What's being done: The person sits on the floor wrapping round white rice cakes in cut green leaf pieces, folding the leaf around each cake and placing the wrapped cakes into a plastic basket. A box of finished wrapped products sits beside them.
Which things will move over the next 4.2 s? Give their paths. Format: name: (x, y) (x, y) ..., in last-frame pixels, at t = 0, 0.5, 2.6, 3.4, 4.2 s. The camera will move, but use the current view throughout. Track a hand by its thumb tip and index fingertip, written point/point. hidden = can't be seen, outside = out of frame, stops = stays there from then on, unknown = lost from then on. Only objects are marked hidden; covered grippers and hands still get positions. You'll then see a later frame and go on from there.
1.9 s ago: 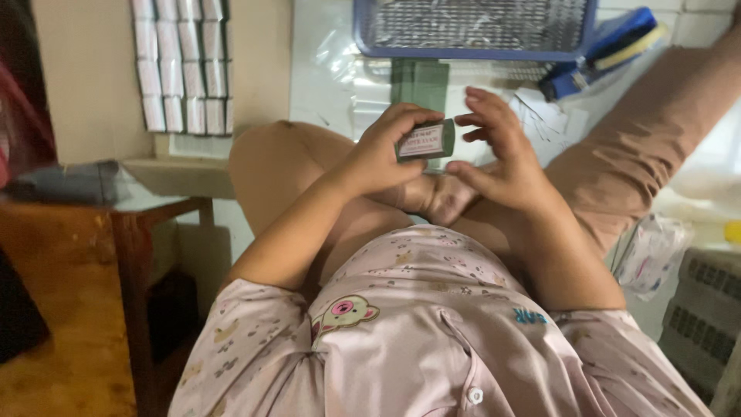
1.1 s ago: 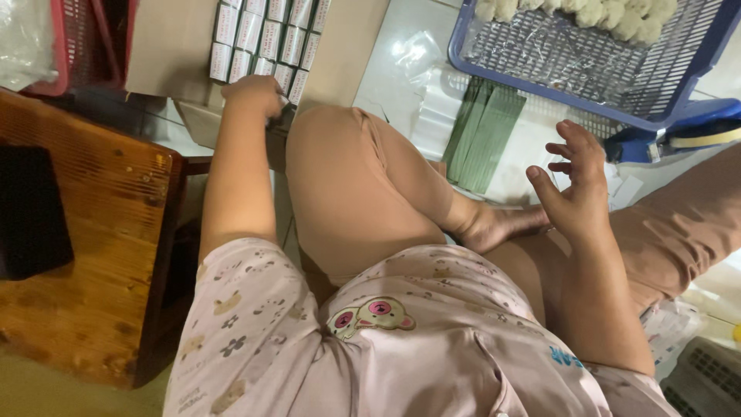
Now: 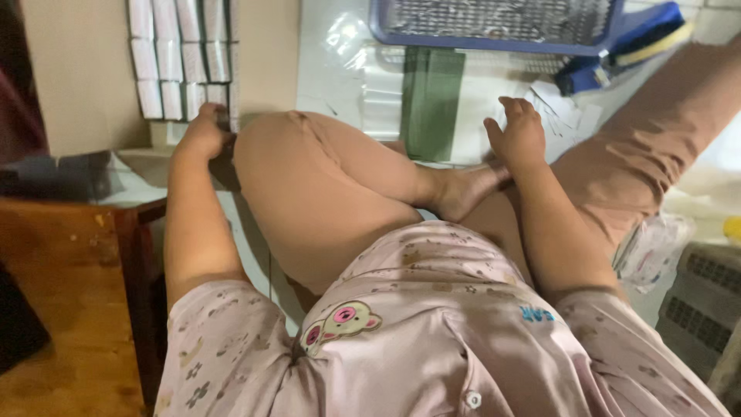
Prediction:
clear plastic wrapping sheet: hidden hidden outside (430, 13) (404, 24)
left hand: (234, 134)/(223, 108) (424, 134)/(434, 108) (420, 69)/(394, 29) (434, 96)/(397, 44) (432, 93)/(394, 40)
right hand: (485, 123)/(501, 98) (472, 97)/(502, 95) outside outside (406, 49)/(406, 31)

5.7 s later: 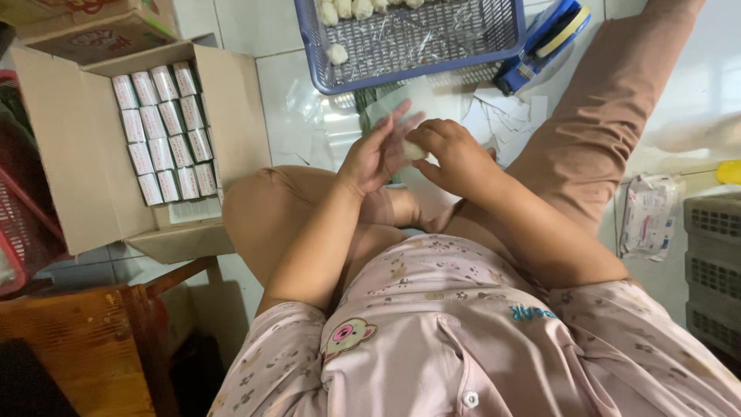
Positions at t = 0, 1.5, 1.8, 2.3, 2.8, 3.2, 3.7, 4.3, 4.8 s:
round white rice cake: (415, 148) (430, 165) (435, 161) (434, 156) (434, 160) (421, 159) (415, 164) (434, 155) (413, 134)
clear plastic wrapping sheet: (402, 137) (432, 161) (437, 155) (437, 144) (437, 151) (416, 154) (415, 160) (431, 151) (414, 129)
cut green leaf piece: hidden hidden hidden hidden hidden hidden hidden (387, 134) (405, 143)
left hand: (386, 120)/(409, 105) (409, 163)/(435, 140) (412, 166)/(436, 147) (432, 163)/(433, 145) (434, 166)/(433, 152) (418, 147)/(420, 142) (407, 151)/(422, 148) (395, 132)/(366, 117) (397, 137)/(400, 123)
right hand: (416, 165)/(406, 134) (441, 145)/(443, 133) (441, 135)/(446, 129) (445, 136)/(450, 117) (439, 137)/(441, 124) (431, 151)/(426, 145) (434, 178)/(429, 158) (439, 153)/(440, 146) (428, 133)/(425, 123)

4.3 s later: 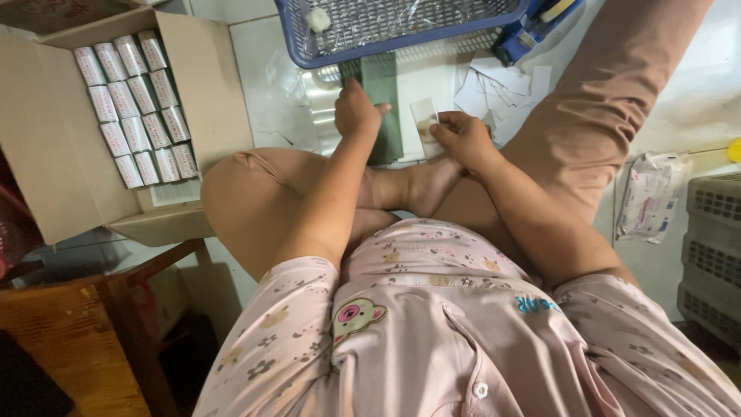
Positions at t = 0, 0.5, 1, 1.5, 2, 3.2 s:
round white rice cake: (428, 130) (405, 109) (400, 113) (404, 125) (405, 121) hidden
clear plastic wrapping sheet: (426, 125) (406, 103) (399, 107) (405, 120) (406, 116) hidden
cut green leaf piece: (380, 107) (397, 117) (404, 116) (406, 134) (406, 130) (424, 114)
left hand: (388, 105)/(356, 89) (389, 112)/(392, 96) (403, 115)/(406, 101) (405, 123)/(403, 95) (405, 118)/(407, 107) (421, 137)/(422, 121)
right hand: (434, 128)/(436, 120) (420, 108)/(418, 96) (409, 116)/(415, 99) (460, 85)/(460, 84) (432, 115)/(437, 100) (426, 131)/(436, 110)

